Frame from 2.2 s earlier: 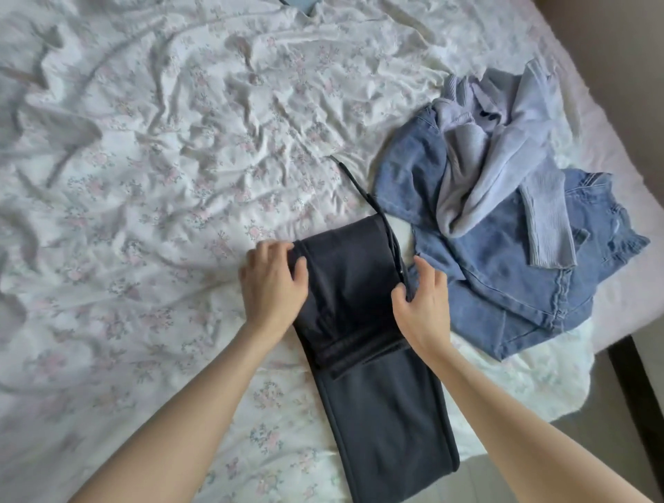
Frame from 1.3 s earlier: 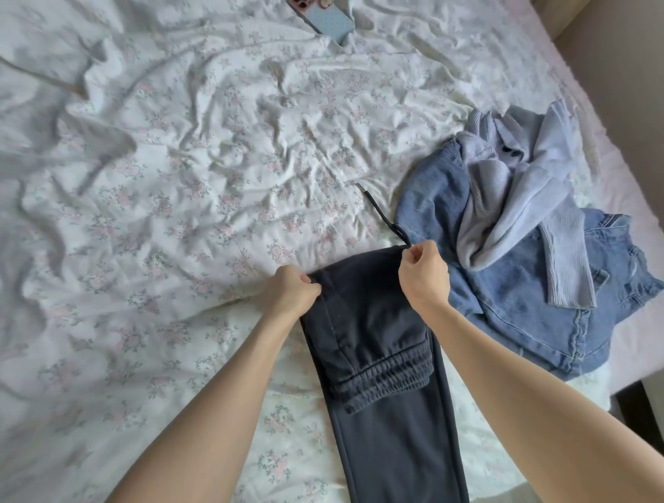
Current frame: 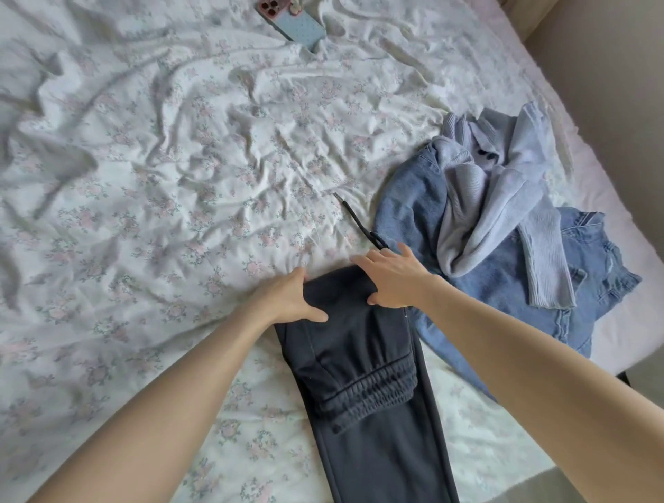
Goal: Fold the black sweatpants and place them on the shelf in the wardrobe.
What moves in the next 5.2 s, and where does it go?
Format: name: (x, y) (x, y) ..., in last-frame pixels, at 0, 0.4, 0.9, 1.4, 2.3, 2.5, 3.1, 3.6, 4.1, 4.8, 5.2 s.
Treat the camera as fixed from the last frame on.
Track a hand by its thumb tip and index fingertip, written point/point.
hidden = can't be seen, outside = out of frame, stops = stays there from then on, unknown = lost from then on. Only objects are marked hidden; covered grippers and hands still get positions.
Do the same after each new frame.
black sweatpants: (368, 379) (364, 361) (366, 339) (400, 447) (389, 433) (390, 436) (391, 441) (357, 331) (359, 371) (371, 387) (367, 383)
left hand: (327, 315)/(306, 274) (305, 286)/(298, 266) (322, 227)/(317, 212) (345, 441)/(375, 400) (356, 356)/(336, 324) (352, 364)/(330, 324) (352, 389)/(340, 354) (314, 223)/(308, 186) (333, 453)/(356, 415) (312, 306)/(298, 314) (292, 305)/(291, 323)
right hand: (366, 296)/(350, 251) (365, 256)/(364, 246) (400, 221)/(391, 204) (468, 417)/(450, 381) (401, 334)/(402, 312) (408, 342)/(394, 302) (398, 359)/(379, 330) (385, 216)/(376, 176) (420, 446)/(408, 396) (406, 294)/(405, 301) (418, 296)/(413, 296)

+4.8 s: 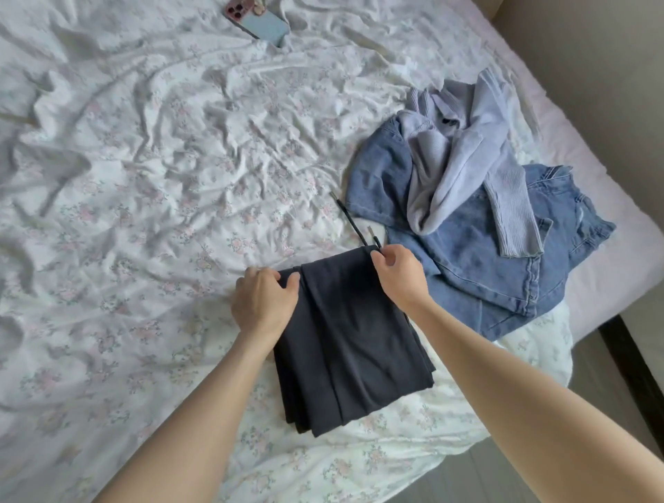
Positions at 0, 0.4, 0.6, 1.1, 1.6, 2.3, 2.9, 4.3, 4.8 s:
black sweatpants: (351, 337) (348, 335) (347, 332) (339, 333) (349, 335) (344, 332) (335, 335) (357, 290) outside
left hand: (291, 270)/(281, 280) (275, 273)/(274, 288) (257, 273)/(260, 284) (271, 305)/(280, 332) (264, 283)/(264, 283) (249, 270)/(248, 267) (332, 244)/(321, 248) (334, 257)/(309, 234) outside
right hand: (376, 251)/(378, 259) (390, 255)/(384, 254) (400, 260)/(396, 253) (399, 300)/(400, 315) (389, 247)/(387, 261) (391, 247)/(385, 249) (364, 314)/(366, 286) (394, 279)/(427, 250) outside

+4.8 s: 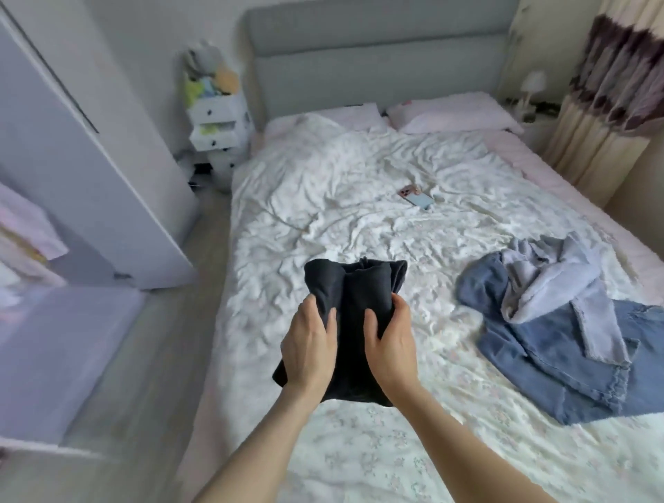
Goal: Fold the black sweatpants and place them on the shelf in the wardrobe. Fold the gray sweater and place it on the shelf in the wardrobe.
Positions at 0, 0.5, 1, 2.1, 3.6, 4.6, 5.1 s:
black sweatpants: (351, 327) outside outside outside outside hidden hidden
left hand: (336, 317)/(319, 308) outside outside outside outside outside outside
right hand: (368, 309)/(383, 290) outside outside outside outside outside outside

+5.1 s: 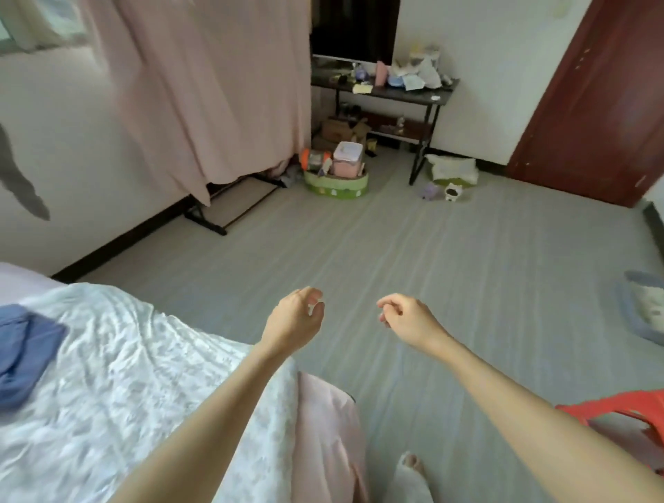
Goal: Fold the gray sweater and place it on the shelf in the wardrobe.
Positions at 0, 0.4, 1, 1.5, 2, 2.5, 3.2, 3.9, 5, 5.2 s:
gray sweater with lettering: hidden outside outside outside outside outside outside outside (118, 395) (130, 405)
left hand: (319, 302)/(320, 295) (273, 205)/(271, 205) (128, 223)/(126, 226) outside outside outside outside outside (169, 472)/(180, 462) (183, 480)/(195, 471)
right hand: (386, 308)/(375, 309) (325, 200)/(317, 204) (190, 189)/(183, 197) (6, 232)/(0, 245) outside outside outside outside (101, 430)/(108, 436) (118, 452)/(115, 472)

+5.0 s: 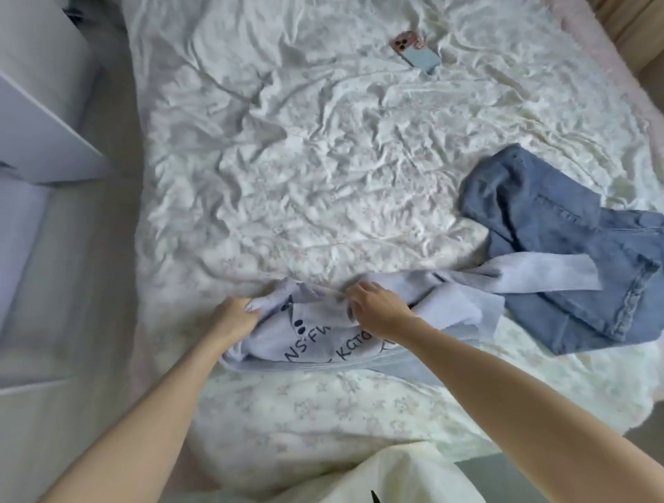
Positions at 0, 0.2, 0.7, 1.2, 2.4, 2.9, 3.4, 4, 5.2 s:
gray sweater with lettering: (363, 332) (352, 332) (340, 340) (385, 435) outside outside (344, 378) (335, 293) (327, 314)
left hand: (254, 308)/(255, 319) (245, 310)/(237, 322) (249, 291)/(252, 299) (264, 498)/(277, 483) unknown
right hand: (352, 297)/(349, 298) (331, 294)/(327, 282) (355, 339)/(361, 337) (401, 466)/(396, 436) unknown

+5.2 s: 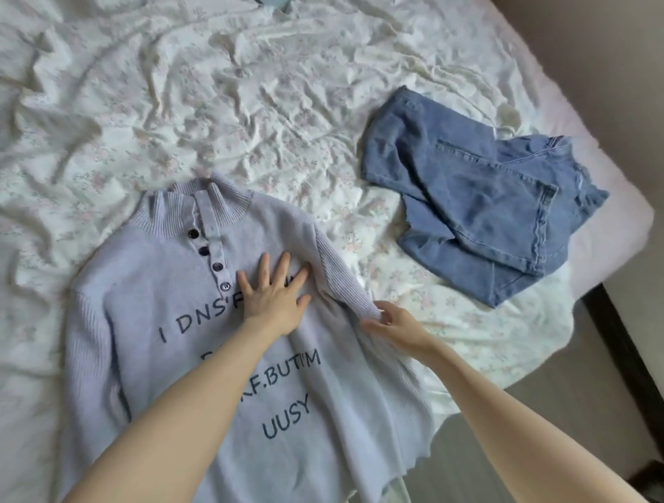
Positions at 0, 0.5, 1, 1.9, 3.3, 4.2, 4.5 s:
gray sweater with lettering: (244, 358) (257, 345) (261, 338) (288, 314) (252, 379) (224, 392) (198, 413)
left hand: (308, 290)/(304, 263) (316, 271)/(306, 261) (397, 263)/(388, 238) (444, 234)/(432, 221) (64, 374)/(136, 385) outside outside/(62, 491)
right hand: (360, 323)/(363, 312) (471, 266)/(464, 237) (477, 293)/(496, 286) (519, 255)/(512, 251) (179, 403)/(161, 385) (113, 442)/(100, 428) (24, 447)/(43, 470)

